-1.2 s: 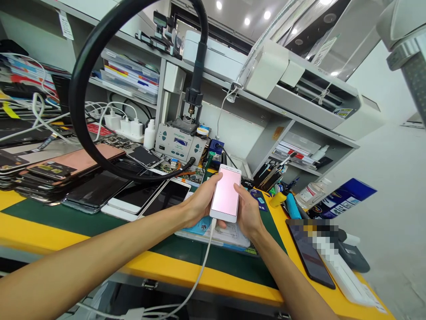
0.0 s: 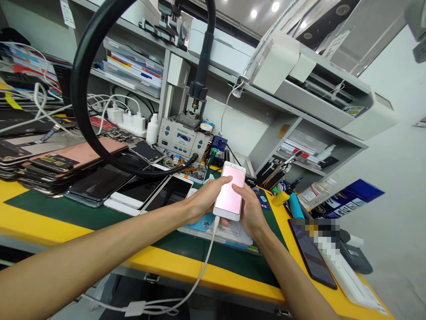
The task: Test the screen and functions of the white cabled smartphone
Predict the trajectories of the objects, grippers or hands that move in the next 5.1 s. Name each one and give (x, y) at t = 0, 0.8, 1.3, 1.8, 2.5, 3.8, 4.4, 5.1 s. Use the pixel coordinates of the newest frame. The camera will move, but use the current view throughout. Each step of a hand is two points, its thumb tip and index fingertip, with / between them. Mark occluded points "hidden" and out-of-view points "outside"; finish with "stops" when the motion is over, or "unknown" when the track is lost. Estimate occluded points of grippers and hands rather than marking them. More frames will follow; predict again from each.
left hand: (234, 178)/(242, 189) (236, 179)/(242, 188) (237, 183)/(240, 191) stops

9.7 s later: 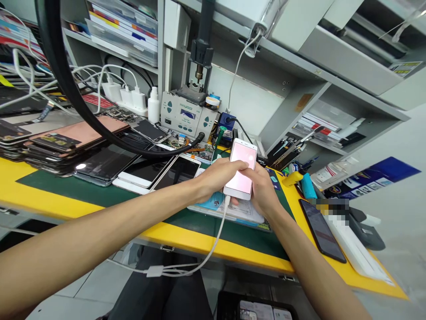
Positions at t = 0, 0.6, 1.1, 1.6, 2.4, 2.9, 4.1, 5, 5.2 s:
left hand: (252, 165)/(253, 172) (250, 166)/(253, 170) (250, 166)/(252, 170) (248, 164)/(251, 170) (243, 159)/(250, 167) (242, 152)/(253, 161) (243, 158)/(253, 160) (245, 152)/(249, 163) (245, 150)/(251, 164)

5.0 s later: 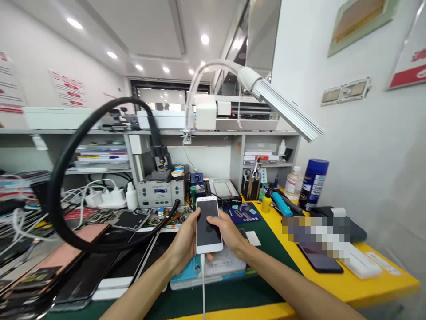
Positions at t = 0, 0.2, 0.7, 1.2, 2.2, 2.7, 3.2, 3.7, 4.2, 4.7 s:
left hand: (202, 210)/(215, 213) (201, 208)/(215, 214) (200, 209)/(216, 216) (200, 207)/(214, 214) (198, 215)/(214, 217) (200, 224)/(213, 218) (199, 216)/(214, 219) (194, 212)/(213, 216) stops
right hand: (208, 217)/(203, 214) (207, 218)/(202, 215) (204, 216)/(203, 210) (205, 216)/(205, 210) (203, 222)/(199, 216) (208, 217)/(202, 212) (208, 217)/(202, 213) (199, 223)/(198, 218) (201, 226)/(200, 218) (202, 225)/(201, 217)

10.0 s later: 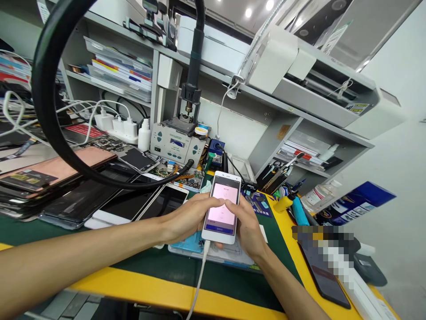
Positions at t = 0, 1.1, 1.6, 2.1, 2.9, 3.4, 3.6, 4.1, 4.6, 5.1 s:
left hand: (229, 200)/(237, 206) (229, 200)/(238, 205) (226, 197)/(237, 204) (223, 195)/(236, 205) (223, 193)/(237, 202) (224, 194)/(238, 202) (224, 194)/(237, 203) (224, 195)/(239, 204) (225, 196)/(238, 205) (229, 199)/(238, 205)

